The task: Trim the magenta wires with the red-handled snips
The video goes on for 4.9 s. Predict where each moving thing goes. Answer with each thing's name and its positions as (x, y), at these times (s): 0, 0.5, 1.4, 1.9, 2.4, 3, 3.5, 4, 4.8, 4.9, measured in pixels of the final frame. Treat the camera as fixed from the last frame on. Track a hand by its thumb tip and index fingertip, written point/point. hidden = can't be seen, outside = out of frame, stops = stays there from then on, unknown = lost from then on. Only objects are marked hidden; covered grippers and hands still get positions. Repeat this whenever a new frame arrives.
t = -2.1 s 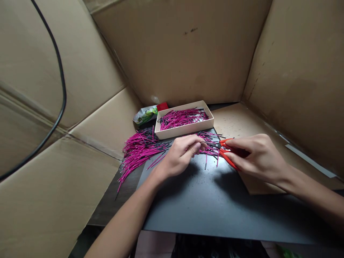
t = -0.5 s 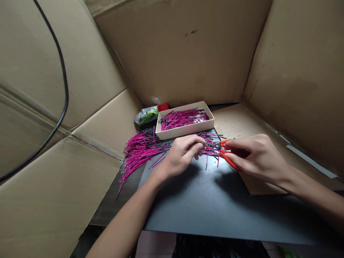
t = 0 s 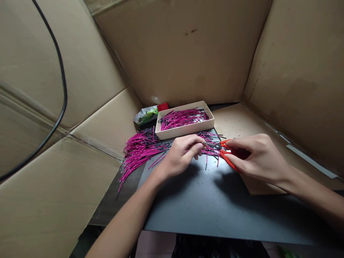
left hand: (204, 145)/(206, 150) (204, 146)/(206, 150) (204, 146)/(206, 149) (204, 146)/(205, 149) (204, 146)/(204, 149) (204, 146)/(203, 150) (160, 138)/(157, 144) (193, 144)/(191, 144) (183, 144)/(186, 145) (185, 139)/(185, 142)

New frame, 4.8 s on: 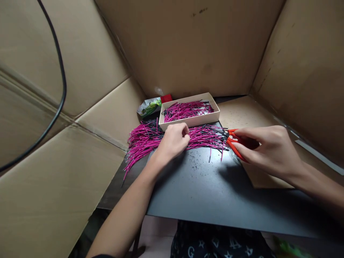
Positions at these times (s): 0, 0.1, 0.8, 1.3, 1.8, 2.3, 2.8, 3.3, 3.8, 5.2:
small bunch of magenta wires: (189, 130) (191, 126) (206, 135) (209, 135) stops
left hand: (186, 136)/(189, 137) (189, 131)/(189, 134) (205, 138)/(206, 143) (207, 138)/(208, 142) (208, 138)/(211, 142) (208, 136)/(211, 137) (209, 137)/(211, 140) stops
right hand: (233, 143)/(234, 145) (233, 143)/(233, 144) (231, 146)/(229, 145) (232, 146)/(229, 144) (231, 149)/(226, 145) (232, 146)/(231, 145) (232, 147)/(228, 144) (231, 146)/(229, 145) (231, 148)/(228, 145) (232, 148)/(226, 144)

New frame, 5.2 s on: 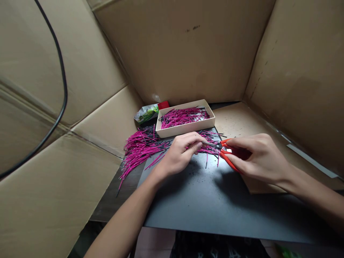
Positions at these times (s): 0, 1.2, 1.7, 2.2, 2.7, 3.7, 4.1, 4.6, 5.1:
red-handled snips: (225, 150) (225, 148) (225, 148) (225, 148) (226, 144) (226, 146) (227, 142) stops
left hand: (203, 144)/(209, 147) (203, 143)/(208, 148) (203, 143)/(209, 149) (203, 143)/(209, 149) (160, 138)/(159, 140) (195, 146)/(195, 148) (194, 146)/(195, 148) (192, 145)/(192, 147) (191, 141)/(194, 141)
right hand: (228, 154)/(221, 150) (227, 153)/(225, 151) (227, 153)/(225, 152) (228, 152)/(225, 150) (227, 148)/(229, 150) (227, 150)/(226, 148) (229, 146)/(228, 143) (227, 146)/(226, 144) (229, 146)/(226, 141)

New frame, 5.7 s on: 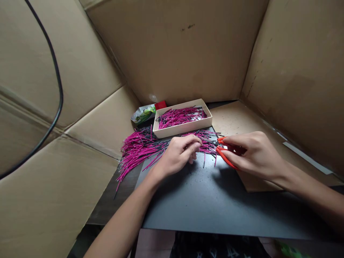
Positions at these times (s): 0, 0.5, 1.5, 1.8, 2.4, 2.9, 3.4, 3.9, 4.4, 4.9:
left hand: (200, 145)/(202, 150) (200, 144)/(202, 150) (202, 145)/(205, 151) (202, 145)/(207, 147) (203, 146)/(208, 148) (203, 146)/(209, 148) (203, 145)/(208, 147) (203, 146)/(209, 149) stops

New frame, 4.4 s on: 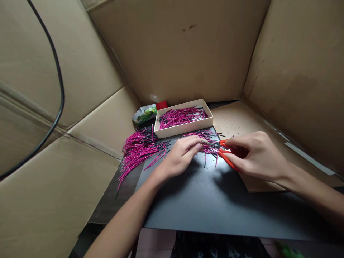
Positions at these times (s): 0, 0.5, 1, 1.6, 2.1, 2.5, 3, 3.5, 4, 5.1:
left hand: (204, 146)/(210, 149) (205, 146)/(209, 151) (204, 146)/(207, 153) (205, 147)/(206, 153) (184, 137)/(182, 139) (171, 145)/(171, 144) (199, 149)/(203, 145) (194, 143)/(196, 146) (197, 140)/(197, 143) (201, 143)/(203, 145)
right hand: (225, 154)/(222, 153) (225, 153)/(221, 152) (225, 154)/(221, 152) (224, 153)/(220, 153) (225, 149)/(225, 148) (224, 148)/(224, 146) (224, 149)/(225, 147) (224, 148)/(223, 144) (224, 148)/(225, 148) (225, 152)/(223, 151)

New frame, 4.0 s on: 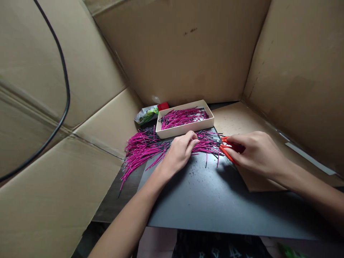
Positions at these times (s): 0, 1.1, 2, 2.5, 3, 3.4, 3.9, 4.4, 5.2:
small bunch of magenta wires: (198, 139) (203, 142) (205, 144) stops
left hand: (198, 140)/(198, 143) (202, 143)/(204, 145) (206, 147)/(203, 149) (205, 146)/(203, 149) (205, 147)/(205, 149) stops

